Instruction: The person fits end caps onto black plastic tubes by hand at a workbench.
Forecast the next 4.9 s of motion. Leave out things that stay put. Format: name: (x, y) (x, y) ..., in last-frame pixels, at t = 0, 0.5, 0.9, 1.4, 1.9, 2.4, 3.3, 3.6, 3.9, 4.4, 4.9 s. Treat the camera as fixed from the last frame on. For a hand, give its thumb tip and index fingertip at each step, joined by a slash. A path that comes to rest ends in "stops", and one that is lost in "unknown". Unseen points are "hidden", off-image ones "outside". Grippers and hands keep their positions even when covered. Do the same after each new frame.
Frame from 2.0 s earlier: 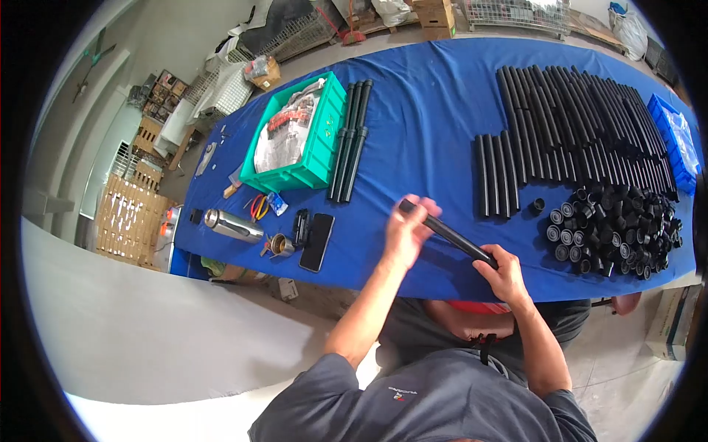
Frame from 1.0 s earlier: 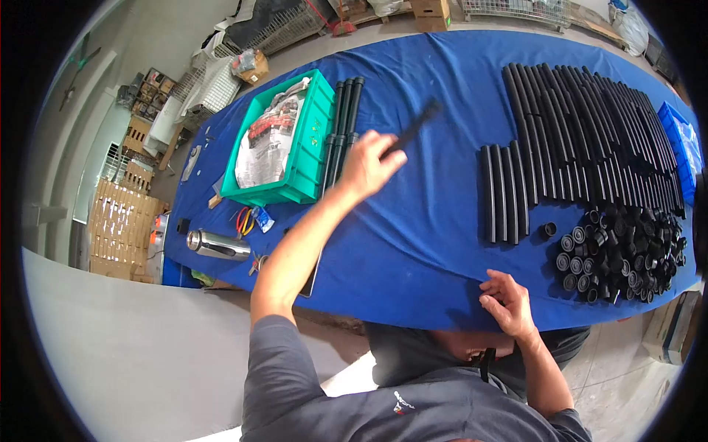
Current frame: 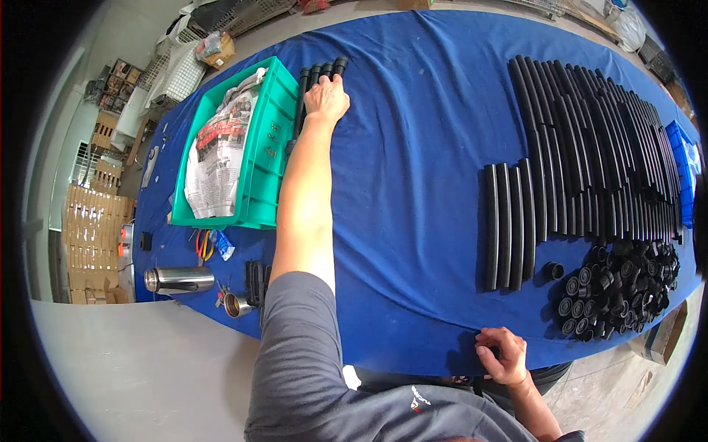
black plastic tube: (492, 227) (492, 227) (492, 227) (468, 223) (458, 224) (457, 225) (424, 314) (428, 341) (430, 343) (427, 327) (435, 306)
black plastic end cap: (553, 271) (553, 271) (553, 271) (553, 271) (555, 269) (551, 310) (520, 324) (521, 325) (522, 324) (524, 337) (493, 339)
left hand: (339, 93)/(334, 82) (367, 107)/(351, 91) (490, 271)/(497, 242) (471, 234)/(455, 204) (471, 238)/(462, 216) (465, 239)/(468, 223) (432, 318)/(419, 302) (436, 351)/(423, 331) (438, 357)/(424, 346) (403, 312)/(435, 316) (436, 311)/(440, 290)
right hand: (479, 348)/(483, 332) (480, 349)/(484, 333) (482, 352)/(485, 337) (482, 354)/(487, 341) (551, 282)/(566, 266) (545, 317)/(562, 308) (511, 331)/(530, 316) (513, 332)/(529, 320) (513, 333)/(530, 319) (516, 344)/(529, 327) (486, 351)/(496, 326)

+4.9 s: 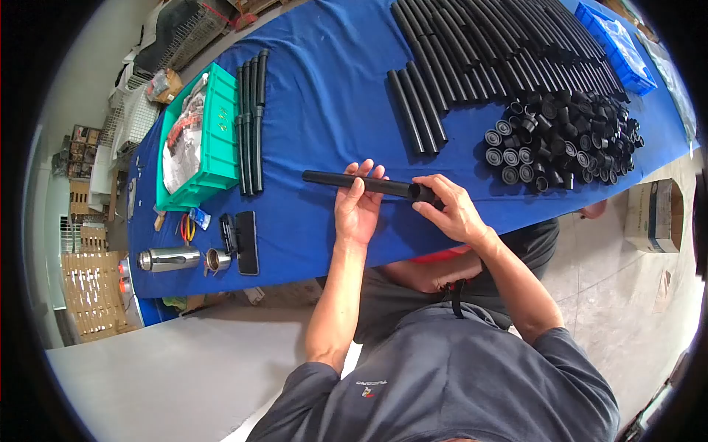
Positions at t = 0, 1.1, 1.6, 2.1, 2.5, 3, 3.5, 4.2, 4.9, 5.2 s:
black plastic end cap: (419, 192) (427, 193) (429, 198) (428, 204) (423, 210) (422, 208) (417, 206) (426, 206) stops
left hand: (356, 180)/(355, 165) (372, 181)/(363, 172) (377, 186)/(373, 174) (373, 187)/(367, 178) (371, 187)/(368, 178) unknown
right hand: (418, 206)/(416, 179) (419, 204)/(419, 180) (414, 208)/(415, 186) (410, 212)/(410, 192) stops

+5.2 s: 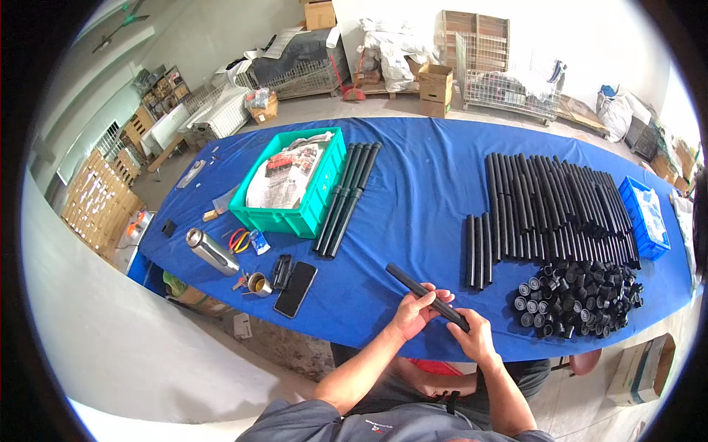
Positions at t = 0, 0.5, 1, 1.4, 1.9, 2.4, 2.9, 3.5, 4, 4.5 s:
right hand: (448, 324)/(456, 312) (450, 323)/(457, 310) (449, 325)/(457, 310) (460, 339)/(474, 307) (452, 321)/(457, 311) (453, 321)/(463, 309) (454, 323)/(459, 314) (456, 321)/(463, 311) (458, 320)/(465, 307) (455, 324)/(463, 313)

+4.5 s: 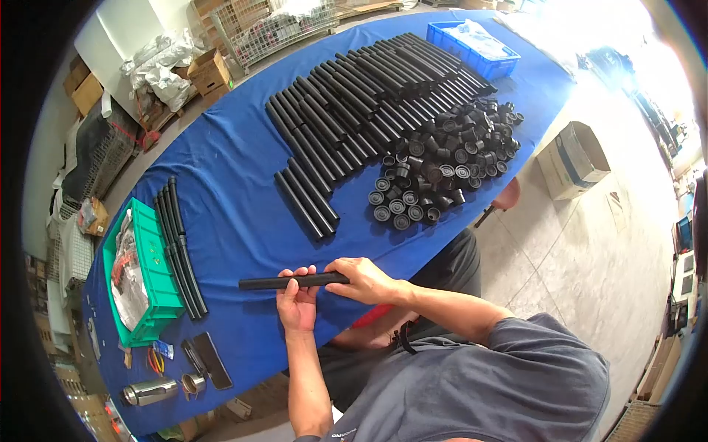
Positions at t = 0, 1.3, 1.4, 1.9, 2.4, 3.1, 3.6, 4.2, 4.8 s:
right hand: (330, 289)/(330, 272) (334, 293)/(334, 274) (334, 293)/(333, 275) (333, 292)/(331, 273) (333, 291)/(332, 273) (335, 289)/(335, 274) (338, 293)/(338, 279) (344, 297)/(341, 282) (342, 299)/(343, 286)

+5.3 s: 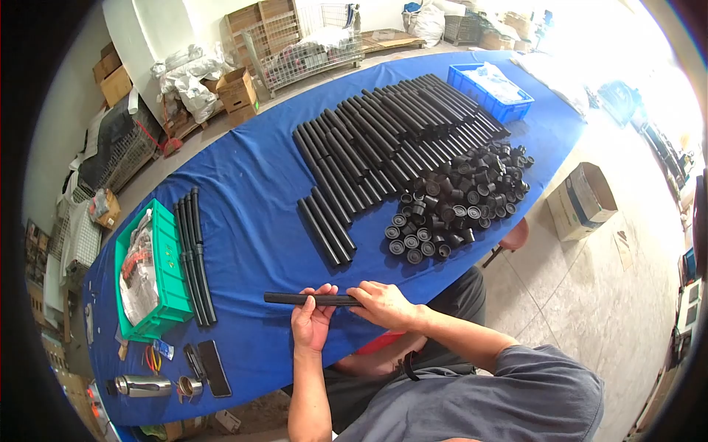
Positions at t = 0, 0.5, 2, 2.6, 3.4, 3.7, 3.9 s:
right hand: (349, 310)/(350, 291) (352, 319)/(352, 304) (353, 316)/(353, 300) (353, 311)/(352, 295) (355, 319)/(358, 310) (352, 317)/(355, 305) (352, 317)/(355, 304)

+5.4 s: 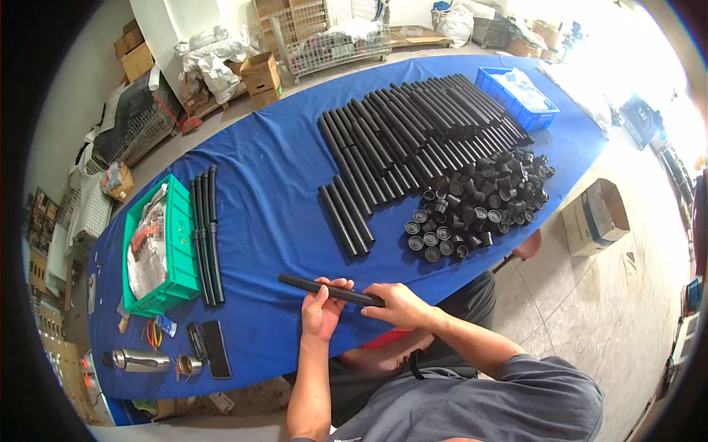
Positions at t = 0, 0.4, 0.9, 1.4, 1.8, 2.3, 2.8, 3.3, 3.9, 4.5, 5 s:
black plastic end cap: (378, 302) (378, 300) (377, 293) (382, 293) (384, 288) (386, 289) (383, 290) (381, 300) (381, 295) (376, 295) (375, 297)
right hand: (367, 310)/(367, 294) (368, 311)/(371, 306) (366, 303)/(366, 289) (369, 306)/(366, 286) (371, 299)/(369, 285) (372, 300)/(371, 276) (371, 300)/(371, 287) (380, 320)/(375, 281) (367, 303)/(367, 291) (366, 300)/(365, 285) (366, 306)/(365, 292)

